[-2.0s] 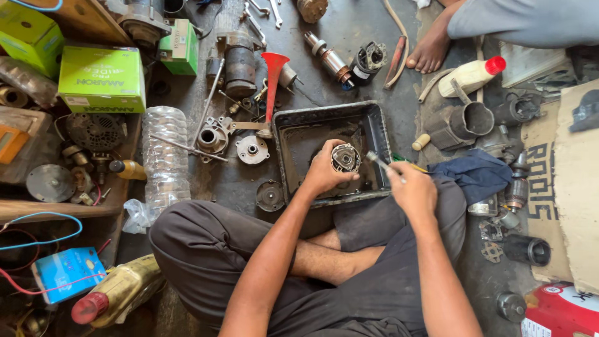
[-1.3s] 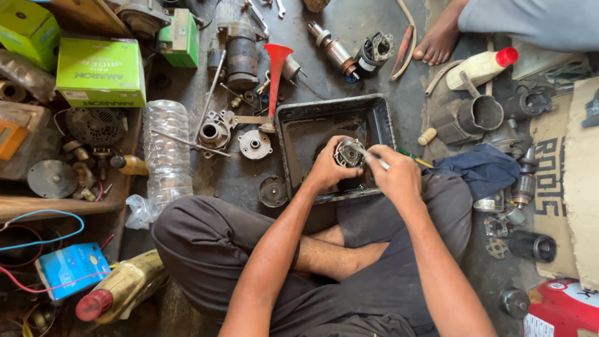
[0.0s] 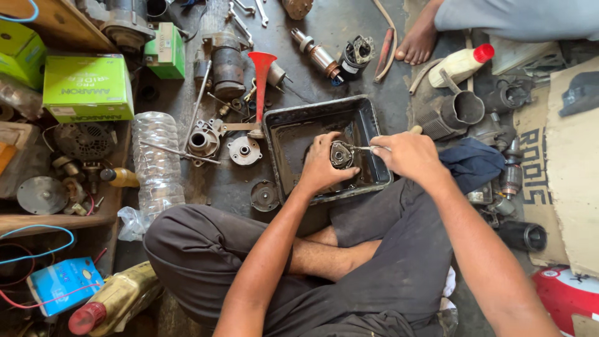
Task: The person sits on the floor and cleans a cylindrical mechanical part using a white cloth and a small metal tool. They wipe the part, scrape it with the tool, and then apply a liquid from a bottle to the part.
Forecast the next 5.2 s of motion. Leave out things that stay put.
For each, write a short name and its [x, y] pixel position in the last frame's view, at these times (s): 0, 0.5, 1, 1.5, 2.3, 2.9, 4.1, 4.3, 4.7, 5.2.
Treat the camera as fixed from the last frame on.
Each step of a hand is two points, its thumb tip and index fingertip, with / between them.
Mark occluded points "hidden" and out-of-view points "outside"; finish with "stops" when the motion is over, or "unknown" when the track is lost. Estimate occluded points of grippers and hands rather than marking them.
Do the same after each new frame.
small metal cleaning brush: [367, 148] [365, 162] [355, 183] [364, 162] [363, 163] [373, 180] [361, 166] [360, 167] [362, 168] [356, 180]
left hand: [351, 171]/[337, 134] [342, 178]/[335, 136] [340, 177]/[337, 135] [341, 173]/[339, 138] [343, 174]/[342, 138] [347, 166]/[340, 132] [353, 164]/[337, 137] [351, 167]/[337, 138] [351, 168]/[338, 139] [354, 179]/[331, 141]
right hand: [375, 150]/[374, 142] [377, 167]/[381, 164] [356, 182]/[359, 178] [373, 165]/[376, 163] [370, 168]/[378, 170] [380, 184]/[384, 187] [364, 174]/[367, 167] [362, 176]/[365, 170] [364, 178]/[367, 171] [358, 180]/[358, 173]

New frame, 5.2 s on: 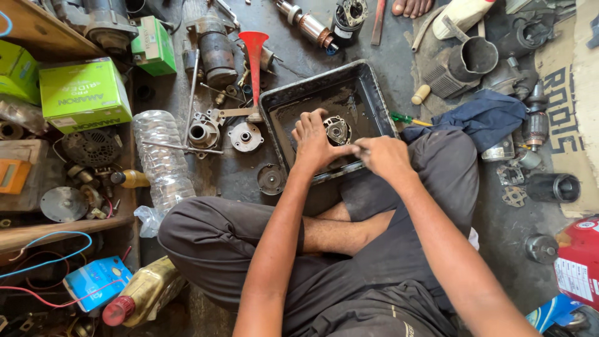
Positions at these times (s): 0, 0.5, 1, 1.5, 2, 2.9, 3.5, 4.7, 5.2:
red cylindrical motor housing: [336, 131] [338, 133] [337, 132] [341, 132] [340, 132] [339, 131] [334, 129] [339, 125] [336, 119]
small metal cleaning brush: [357, 150] [357, 133] [366, 131] [364, 127] [348, 119] [381, 138] [363, 137] stops
left hand: [354, 149]/[325, 112] [346, 148]/[329, 106] [344, 146]/[326, 101] [345, 151]/[326, 98] [348, 154]/[328, 99] [341, 147]/[332, 112] [342, 142]/[323, 109] [354, 136]/[327, 111] [352, 127]/[322, 106]
right hand: [359, 150]/[359, 142] [360, 139]/[364, 135] [372, 134]/[375, 127] [363, 130]/[365, 124] [359, 124]/[361, 116] [386, 146]/[388, 137] [368, 142]/[369, 134] [366, 148]/[368, 140] [363, 148]/[365, 141]

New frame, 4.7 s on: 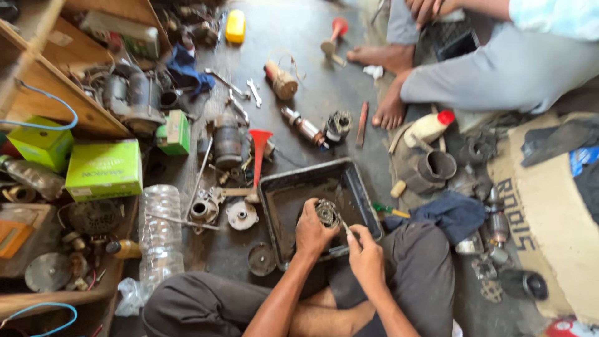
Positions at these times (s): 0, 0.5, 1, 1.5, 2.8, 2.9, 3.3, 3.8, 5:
small metal cleaning brush: [348, 230] [345, 228] [343, 230] [339, 230] [353, 226] [357, 216] [340, 225] [339, 241] [339, 228]
right hand: [351, 237]/[353, 229] [349, 237]/[350, 230] [342, 238]/[346, 230] [343, 237]/[346, 228] [355, 230]/[359, 225] [361, 227]/[364, 222] [346, 236]/[348, 231] [343, 246]/[346, 238] [342, 231]/[343, 223]

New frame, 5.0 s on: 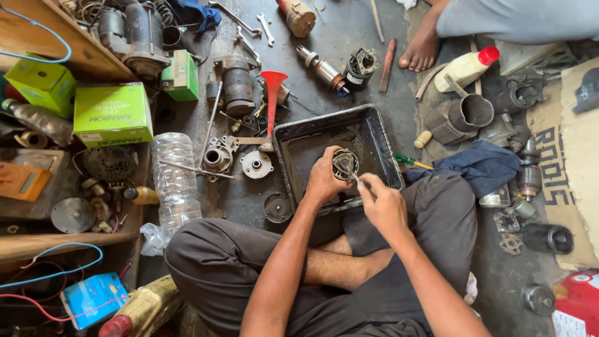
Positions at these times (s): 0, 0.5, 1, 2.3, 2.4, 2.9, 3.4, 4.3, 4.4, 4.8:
small metal cleaning brush: [358, 180] [363, 175] [357, 175] [360, 180] [353, 176] [371, 182] [374, 175] [369, 185] [365, 183] [361, 181]
right hand: [361, 183]/[363, 175] [359, 182]/[361, 175] [356, 176]/[357, 170] [358, 185]/[360, 178] [357, 185]/[359, 177] [370, 183]/[373, 179] [380, 185]/[384, 179] [374, 196]/[374, 186] [365, 191]/[365, 181] [363, 191]/[363, 182]

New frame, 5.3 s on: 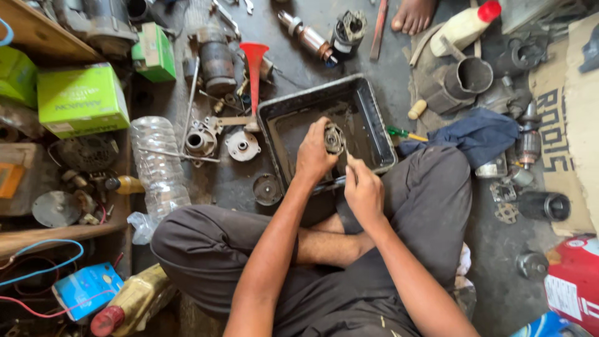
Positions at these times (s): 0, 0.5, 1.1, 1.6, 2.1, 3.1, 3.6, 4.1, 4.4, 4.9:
small metal cleaning brush: [348, 157] [352, 150] [358, 162] [348, 163] [354, 146] [344, 144] [341, 144] [350, 160] [328, 154] [341, 147]
left hand: [339, 149]/[330, 119] [337, 152]/[329, 120] [327, 159]/[318, 124] [321, 160]/[330, 127] [324, 159]/[311, 132] [326, 157]/[306, 133] [324, 162]/[310, 129] [326, 157]/[312, 134] [326, 159]/[313, 136] [328, 162]/[315, 138]
right hand: [353, 168]/[353, 159] [352, 166]/[351, 156] [360, 164]/[360, 159] [353, 168]/[352, 164] [354, 155]/[353, 148] [343, 158]/[340, 150] [340, 156]/[338, 148] [361, 160]/[360, 157] [341, 161]/[340, 153] [347, 153]/[345, 146]

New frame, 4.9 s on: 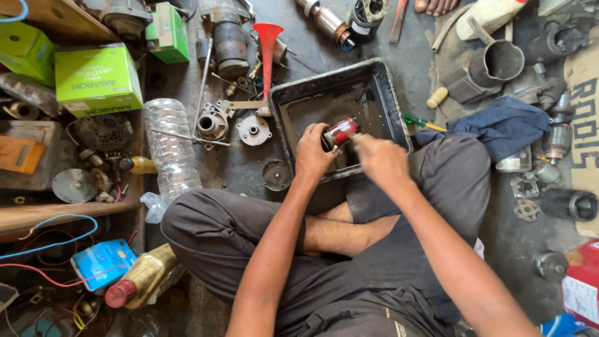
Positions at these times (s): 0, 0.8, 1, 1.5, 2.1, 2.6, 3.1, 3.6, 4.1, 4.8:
red cylindrical motor housing: [340, 133] [338, 132] [335, 128] [338, 131] [340, 130] [337, 129] [342, 124] [340, 126] [338, 125] [337, 121]
small metal cleaning brush: [352, 137] [375, 133] [358, 156] [356, 122] [354, 129] [366, 135] [367, 136] [339, 140] [341, 134] [357, 116]
left hand: [338, 152]/[325, 126] [335, 147]/[321, 120] [330, 147]/[315, 114] [334, 153]/[318, 120] [336, 152]/[318, 118] [337, 142]/[315, 115] [341, 144]/[322, 119] [342, 147]/[321, 117] [339, 138]/[317, 117] [330, 143]/[318, 113]
right hand: [358, 143]/[356, 136] [371, 145]/[372, 141] [366, 158]/[366, 155] [354, 135]/[355, 130] [354, 140]/[353, 133] [370, 148]/[372, 144] [368, 144]/[369, 140] [353, 141]/[352, 135] [355, 142]/[353, 135] [355, 134]/[353, 127]

